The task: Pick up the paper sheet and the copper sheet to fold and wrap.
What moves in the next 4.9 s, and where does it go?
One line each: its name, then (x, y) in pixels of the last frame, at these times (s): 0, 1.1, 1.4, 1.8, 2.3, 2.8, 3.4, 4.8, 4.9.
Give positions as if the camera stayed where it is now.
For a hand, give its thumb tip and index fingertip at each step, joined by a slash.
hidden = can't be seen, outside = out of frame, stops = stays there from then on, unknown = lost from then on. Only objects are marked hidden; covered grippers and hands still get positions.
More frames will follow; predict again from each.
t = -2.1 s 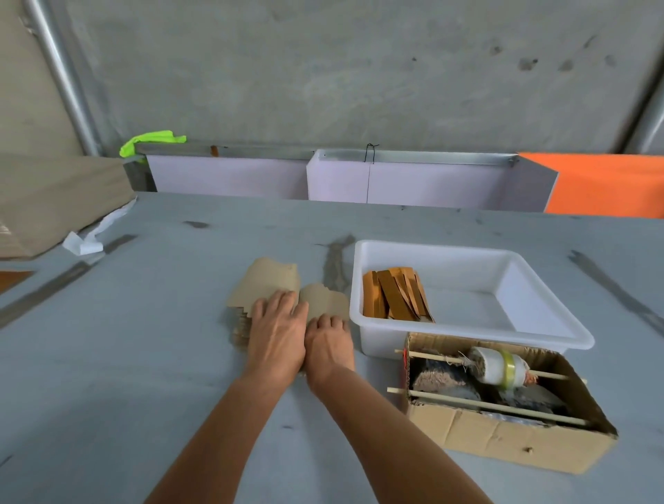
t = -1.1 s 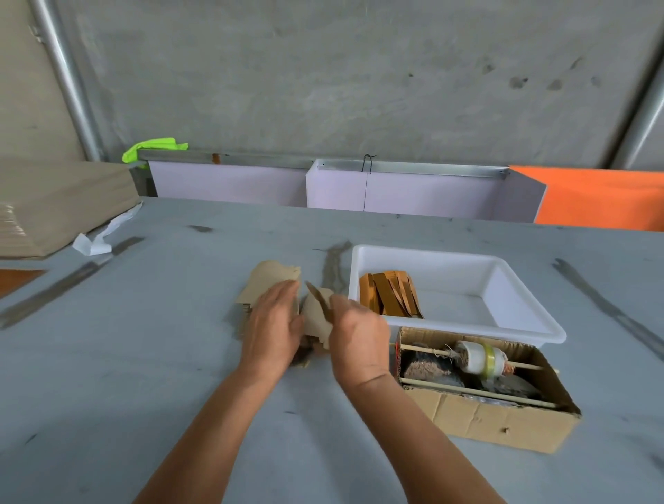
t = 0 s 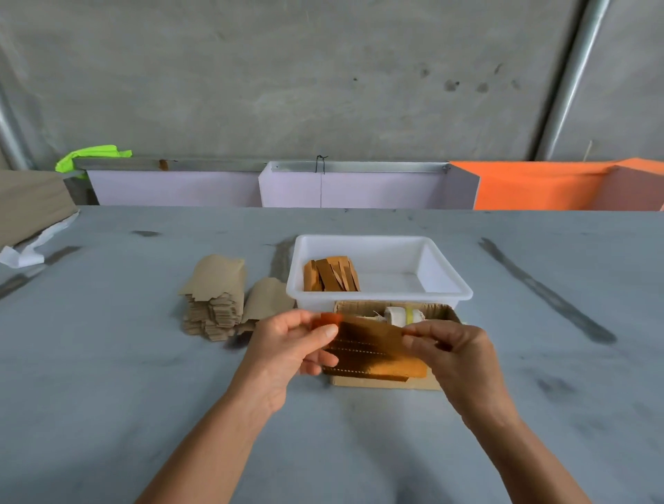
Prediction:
copper foil sheet with brown paper backing: (371, 348) (389, 395) (385, 414) (385, 425) (391, 437) (390, 436) (396, 436) (383, 453) (383, 454)
left hand: (335, 329)/(332, 323) (361, 412)/(367, 416) (361, 432)/(362, 439) (354, 447)/(362, 414) (358, 455)/(362, 459) (356, 450)/(350, 441) (370, 480)/(373, 491) (370, 426)/(356, 415) (370, 434)/(361, 419)
right hand: (400, 338)/(396, 333) (411, 426)/(413, 429) (406, 443)/(408, 441) (416, 453)/(411, 444) (424, 468)/(422, 462) (423, 451)/(427, 452) (435, 471)/(426, 449) (408, 419)/(401, 410) (404, 419)/(389, 398)

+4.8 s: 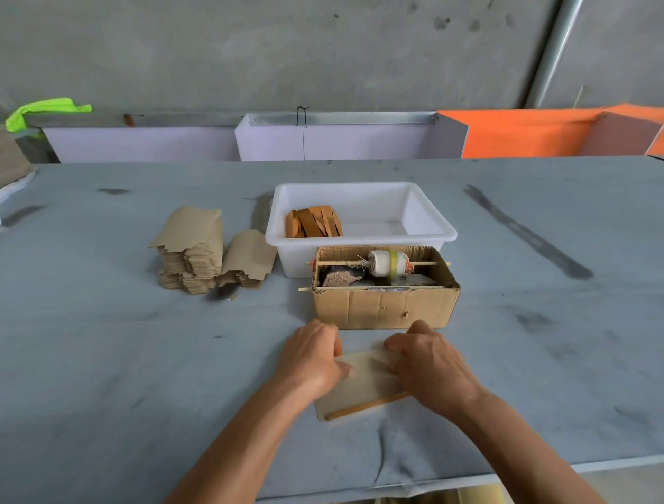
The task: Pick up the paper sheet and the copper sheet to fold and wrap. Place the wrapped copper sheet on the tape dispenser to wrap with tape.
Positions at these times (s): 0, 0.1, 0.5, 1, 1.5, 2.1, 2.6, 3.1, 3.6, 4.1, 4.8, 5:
copper foil sheet with brown paper backing: (365, 385) (366, 385) (365, 388) (364, 391) (375, 391) (376, 391) (368, 390) (365, 351) (371, 314) (376, 293) (372, 284) (372, 284)
left hand: (353, 362)/(339, 352) (353, 368)/(343, 355) (341, 361)/(344, 362) (347, 350)/(363, 352) (330, 435)/(344, 416) (336, 421)/(344, 418) (313, 377)/(346, 359) (337, 360)/(337, 352) (342, 309)/(342, 311) (357, 298)/(351, 299) (349, 285)/(350, 290) (350, 285)/(346, 293)
right hand: (390, 353)/(383, 346) (386, 353)/(372, 335) (384, 350)/(369, 350) (392, 369)/(382, 374) (411, 394)/(389, 392) (408, 376)/(390, 384) (406, 385)/(395, 369) (406, 359)/(406, 367) (415, 310)/(410, 303) (421, 291)/(413, 296) (407, 299)/(398, 306) (407, 305)/(400, 311)

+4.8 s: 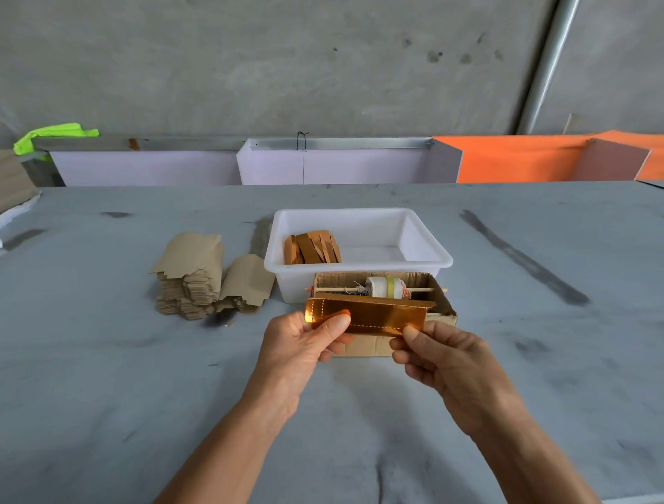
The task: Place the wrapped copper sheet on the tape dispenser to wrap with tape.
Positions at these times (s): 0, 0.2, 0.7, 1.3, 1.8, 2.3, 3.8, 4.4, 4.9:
left hand: (346, 315)/(347, 320) (346, 316)/(342, 323) (349, 323)/(347, 314) (376, 335)/(343, 304) (337, 319)/(339, 318) (343, 329)/(355, 311) (379, 353)/(364, 311) (356, 327)/(336, 302) (359, 327)/(349, 315)
right hand: (402, 330)/(394, 338) (402, 337)/(396, 343) (392, 331)/(404, 328) (373, 335)/(387, 325) (399, 335)/(396, 336) (402, 312)/(383, 321) (376, 336)/(376, 347) (389, 326)/(397, 331) (388, 328)/(389, 333)

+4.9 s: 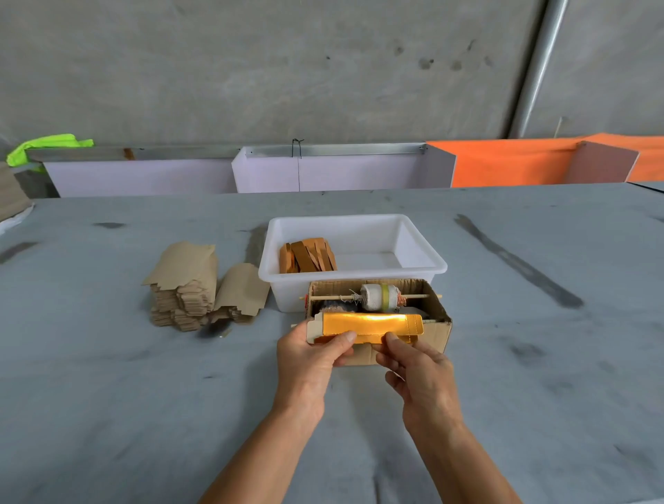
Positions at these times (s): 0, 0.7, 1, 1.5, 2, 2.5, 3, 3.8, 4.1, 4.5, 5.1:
copper foil sheet with brown paper backing: (366, 326) (373, 318) (369, 316) (328, 297) (325, 297) (327, 296) (337, 294) stops
left hand: (354, 335)/(344, 323) (366, 329)/(353, 314) (364, 324)/(350, 315) (328, 302)/(312, 296) (327, 302)/(310, 295) (329, 301)/(312, 291) (338, 299)/(321, 294) (340, 298)/(323, 294) (337, 302)/(320, 294) (339, 303)/(321, 294) (341, 303)/(325, 294)
right hand: (383, 336)/(384, 340) (390, 327)/(394, 330) (386, 324)/(390, 331) (412, 295)/(401, 297) (390, 303)/(403, 302) (399, 304)/(403, 301) (396, 299)/(403, 289) (388, 313)/(407, 294) (388, 327)/(409, 309) (389, 331)/(410, 316) (391, 342)/(412, 329)

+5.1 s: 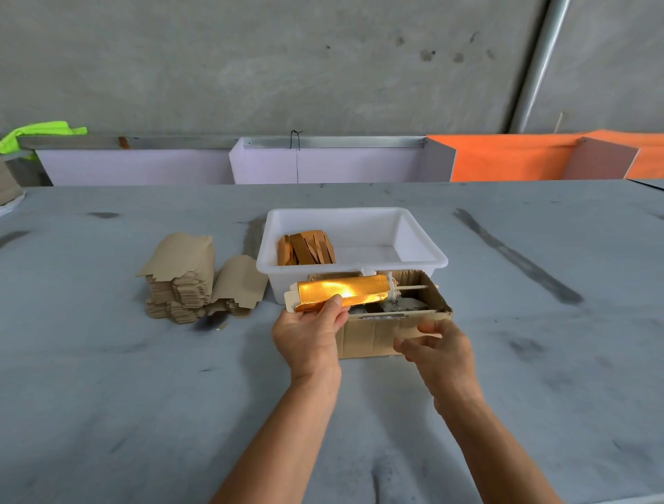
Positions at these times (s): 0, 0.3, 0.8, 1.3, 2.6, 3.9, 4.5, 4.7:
copper foil sheet with brown paper backing: (338, 292) (343, 295) (344, 300) (342, 299) (342, 301) (339, 308) stops
left hand: (340, 297)/(325, 288) (344, 300)/(327, 289) (345, 305)/(329, 292) (345, 305)/(329, 293) (348, 307)/(332, 293) (350, 306)/(333, 299) (347, 302)/(322, 299) (349, 301)/(327, 304)
right hand: (391, 337)/(411, 324) (376, 325)/(400, 318) (354, 315)/(373, 309) (348, 315)/(366, 309) (349, 312)/(353, 301) (343, 330)/(374, 308) (343, 322)/(372, 312) (345, 322)/(365, 311)

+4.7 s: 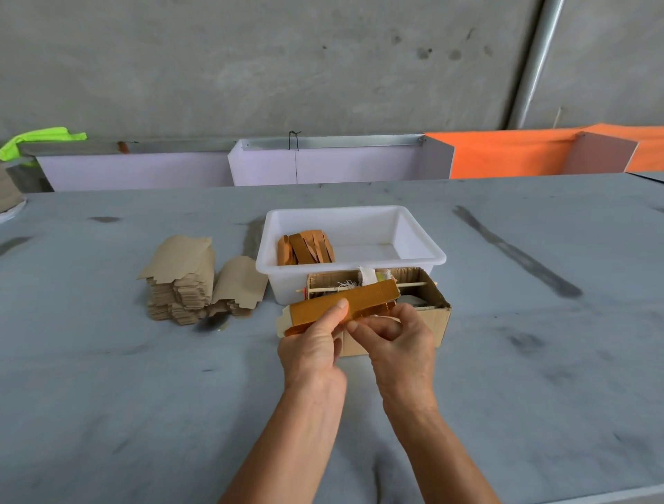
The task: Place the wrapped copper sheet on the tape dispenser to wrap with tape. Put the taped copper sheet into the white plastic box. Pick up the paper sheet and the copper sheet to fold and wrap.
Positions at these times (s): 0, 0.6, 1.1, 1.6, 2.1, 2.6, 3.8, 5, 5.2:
copper foil sheet with brown paper backing: (340, 306) (349, 315) (360, 315) (359, 308) (340, 254) (306, 225) (294, 242) stops
copper foil sheet with brown paper backing: (240, 282) (240, 282) (240, 282) (240, 282) (240, 282) (240, 282) (241, 272) (340, 319) (363, 342)
left hand: (346, 299)/(326, 302) (357, 313)/(334, 310) (346, 318)/(332, 319) (331, 317)/(321, 311) (307, 272)/(305, 266) (280, 240)/(288, 232) (205, 271)/(220, 254) (311, 301)/(313, 297) (326, 349)/(330, 360)
right hand: (343, 319)/(363, 309) (355, 334)/(356, 326) (367, 315)/(372, 321) (372, 299)/(371, 306) (359, 243)/(366, 247) (312, 240)/(315, 237) (240, 323)/(236, 319) (363, 301)/(364, 301) (389, 348)/(394, 354)

